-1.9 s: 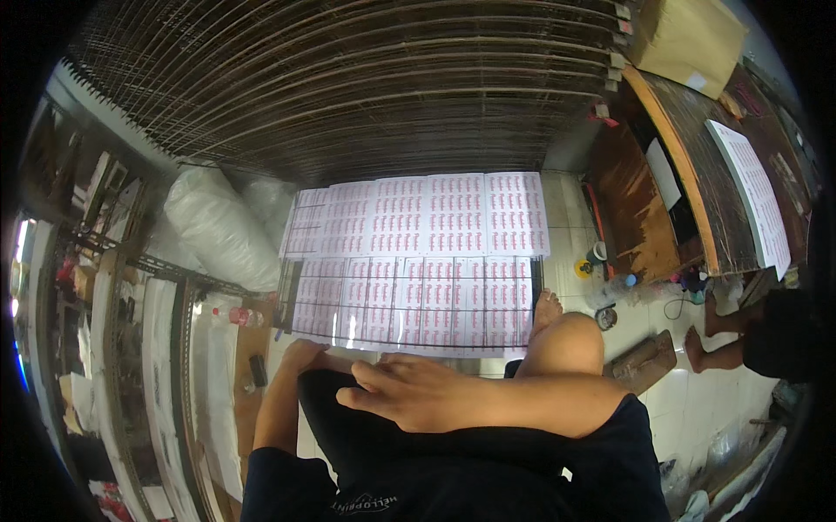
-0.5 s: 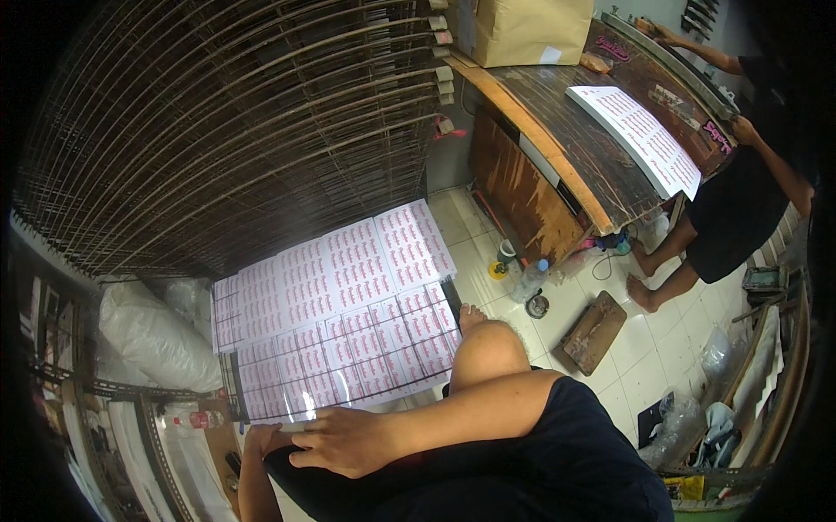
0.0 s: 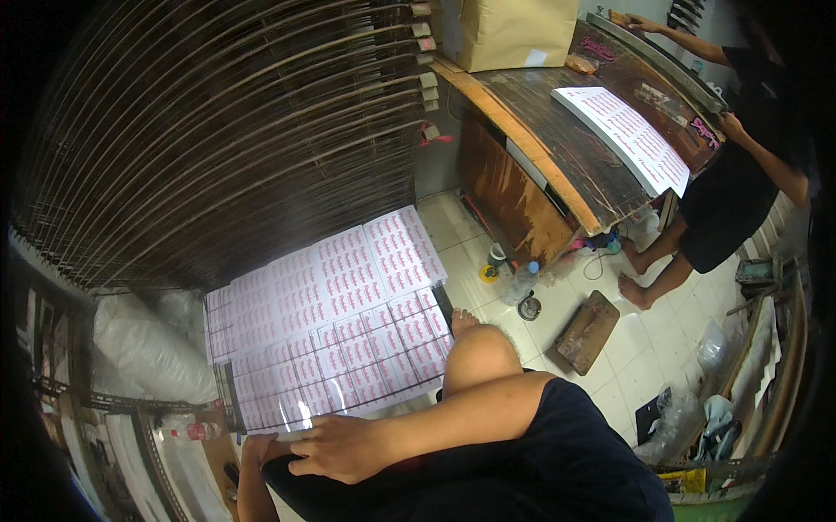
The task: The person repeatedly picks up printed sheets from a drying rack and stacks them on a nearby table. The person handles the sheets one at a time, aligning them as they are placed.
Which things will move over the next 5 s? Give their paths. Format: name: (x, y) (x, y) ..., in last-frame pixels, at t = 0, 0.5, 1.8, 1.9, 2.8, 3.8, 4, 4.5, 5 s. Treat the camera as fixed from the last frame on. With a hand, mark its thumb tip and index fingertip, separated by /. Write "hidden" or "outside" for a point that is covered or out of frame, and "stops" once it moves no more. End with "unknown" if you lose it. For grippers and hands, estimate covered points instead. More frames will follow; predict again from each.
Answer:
white sheet with red print: hidden hidden (699, 85) (699, 85) (631, 163) (513, 223) (399, 244) (197, 393) (202, 339)
left hand: (275, 431)/(269, 428) (273, 430)/(268, 429) (276, 431)/(267, 425) (273, 429)/(266, 425) (274, 427)/(265, 425) (481, 398)/(466, 357) (415, 395)/(385, 364) (242, 446)/(234, 445) (224, 375)/(219, 375)
right hand: (324, 471)/(298, 466) (324, 469)/(299, 464) (675, 180)/(660, 166) (698, 187)/(679, 178) (664, 202)/(659, 189) (487, 395)/(474, 371) (437, 425)/(440, 379) (542, 349)/(556, 309) (448, 303)/(465, 283)

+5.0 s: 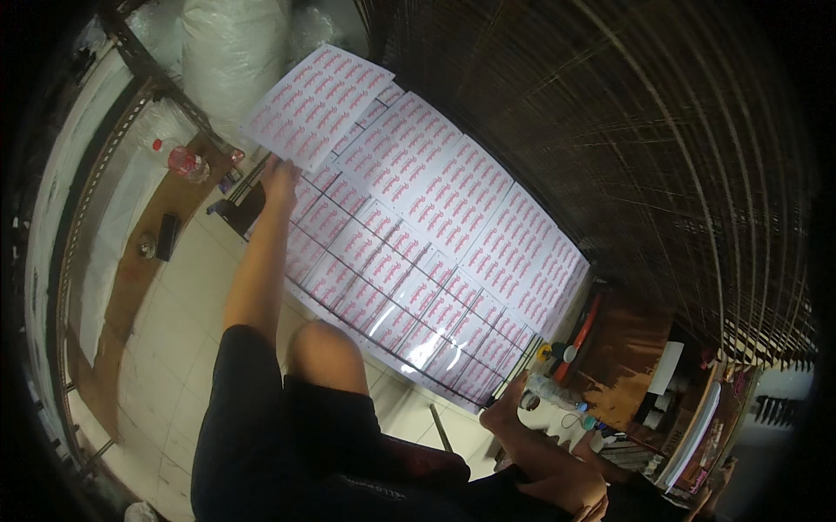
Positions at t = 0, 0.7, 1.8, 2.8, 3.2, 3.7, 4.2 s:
white sheet with red print: (319, 106) (346, 104) (339, 112) (354, 109) stops
left hand: (288, 160)/(280, 150) (317, 139)/(314, 132) (319, 147)/(311, 141) (314, 231)/(301, 215) (410, 331)/(420, 299) (393, 406)/(398, 383) (396, 387)/(397, 364)
right hand: (569, 417)/(577, 405) (508, 379)/(521, 373) (499, 382)/(520, 378) (507, 398)/(534, 390) (572, 504)/(595, 490) (638, 519)/(636, 505) (667, 490)/(669, 479)

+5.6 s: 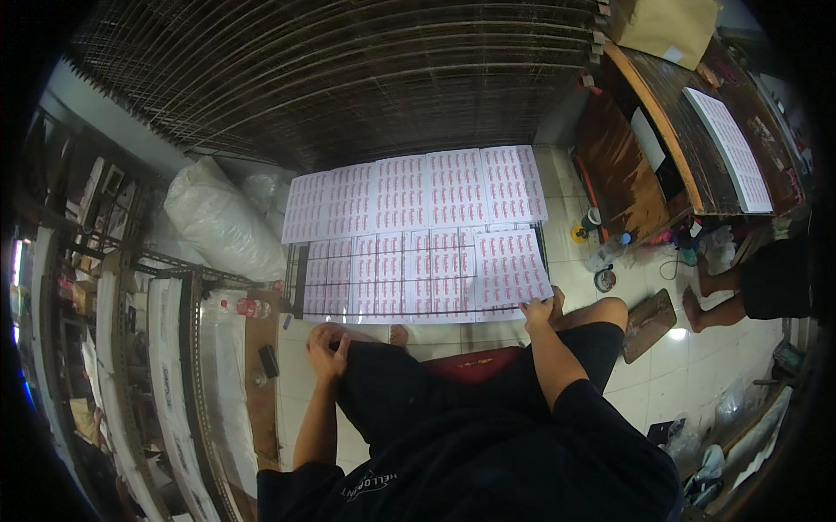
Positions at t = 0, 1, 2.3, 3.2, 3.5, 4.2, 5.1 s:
white sheet with red print: hidden hidden hidden hidden hidden (744, 164) (524, 261)
left hand: (346, 337)/(340, 332) (349, 333)/(344, 327) (350, 326)/(349, 322) (428, 334)/(421, 315) (429, 326)/(420, 307) (426, 324)/(417, 307) (490, 317)/(484, 294)
right hand: (531, 300)/(542, 287) (522, 297)/(531, 292) (515, 294)/(530, 297) (729, 237)/(728, 224) (788, 235)/(767, 218) (763, 207)/(750, 197) (553, 313)/(556, 293)

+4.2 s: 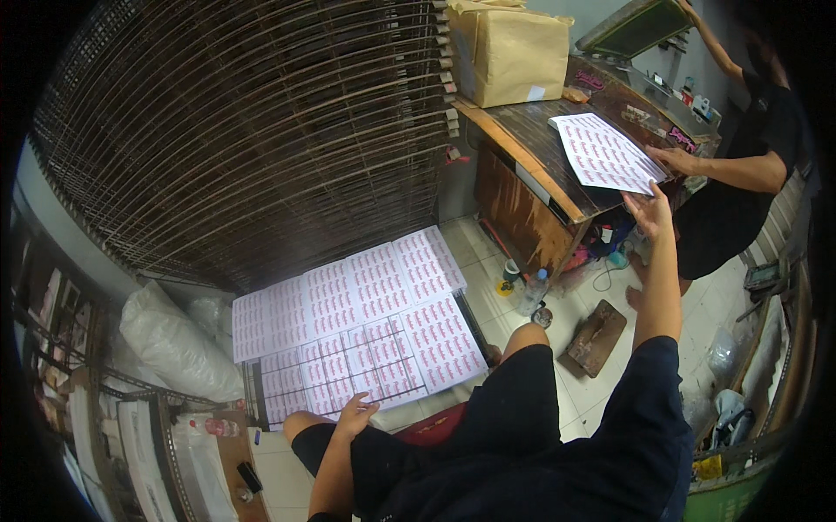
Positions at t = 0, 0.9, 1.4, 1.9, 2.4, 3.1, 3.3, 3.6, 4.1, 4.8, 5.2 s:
white sheet with red print: (610, 154) (433, 311) (375, 335) (381, 368) (385, 365) (390, 362) (393, 364) (395, 364) (388, 361) stops
left hand: (378, 406)/(367, 394) (422, 378)/(413, 362) (375, 392)/(362, 383) (380, 399)/(366, 402) (386, 398)/(377, 399) (394, 399)/(384, 400) (394, 400)/(385, 401) (395, 402)/(386, 404) (400, 402)/(376, 400) (417, 404)/(401, 390) (430, 372)/(419, 360)
right hand: (650, 178)/(635, 178) (478, 357)/(477, 340) (457, 401)/(463, 358) (535, 369)/(540, 352) (537, 368)/(539, 354) (536, 367)/(538, 353) (537, 368)/(539, 354) (537, 368)/(539, 355) (536, 370)/(537, 357) (536, 371)/(536, 358) (531, 365)/(535, 352)

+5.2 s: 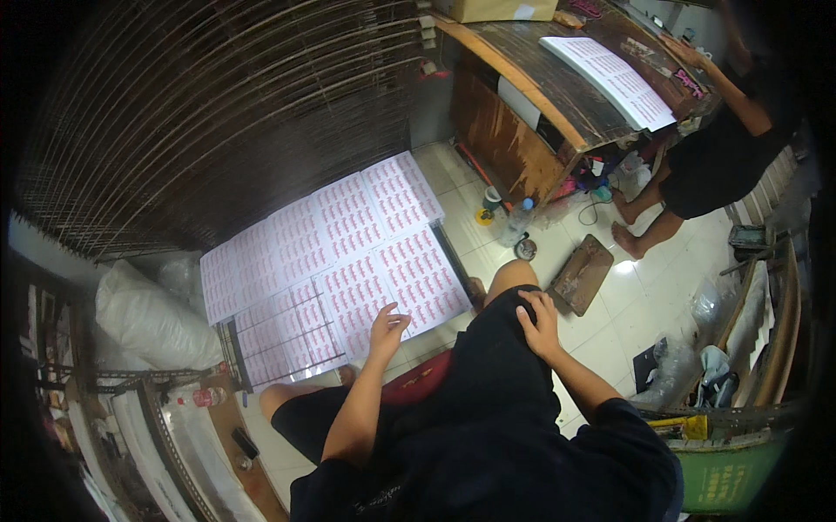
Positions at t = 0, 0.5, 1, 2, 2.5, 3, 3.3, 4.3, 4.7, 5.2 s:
white sheet with red print: hidden (673, 44) (617, 93) (622, 98) (423, 226) (257, 294) (279, 315) (309, 327) stops
left hand: (409, 317)/(397, 304) (390, 351)/(383, 342) (385, 346)/(377, 338) (397, 342)/(387, 332) (427, 320)/(406, 291) (276, 354)/(264, 347) (279, 351)/(271, 345) (313, 364)/(304, 358) (313, 363)/(308, 362) (325, 329)/(312, 331)
right hand: (521, 310)/(525, 295) (695, 147)/(679, 151) (683, 124)/(652, 112) (661, 134)/(660, 123) (473, 303)/(490, 273) (483, 308)/(485, 281) (518, 292)/(521, 280) stops

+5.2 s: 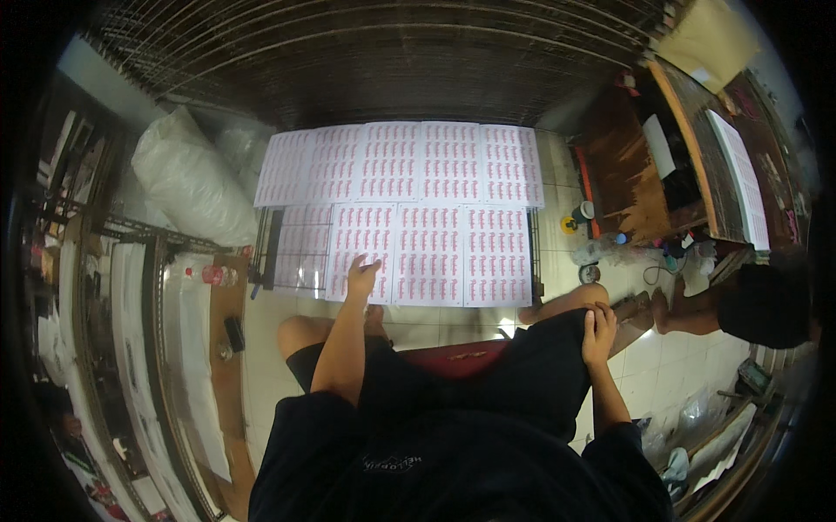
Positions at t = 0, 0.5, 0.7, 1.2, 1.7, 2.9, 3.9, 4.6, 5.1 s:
white sheet with red print: hidden hidden hidden hidden (766, 208) (282, 213) (299, 256) stops
left hand: (381, 262)/(364, 257) (448, 350)/(450, 321) (451, 312)/(441, 290) (450, 309)/(438, 291) (452, 308)/(440, 289) (296, 288)/(281, 274) (303, 299)/(291, 294) (305, 297)/(293, 291) (302, 299)/(289, 305)
right hand: (590, 313)/(591, 306) (604, 304)/(613, 295) (681, 286)/(689, 281) (780, 288)/(757, 269) (751, 229)/(749, 220) (532, 313)/(543, 279) (602, 304)/(605, 297) stops

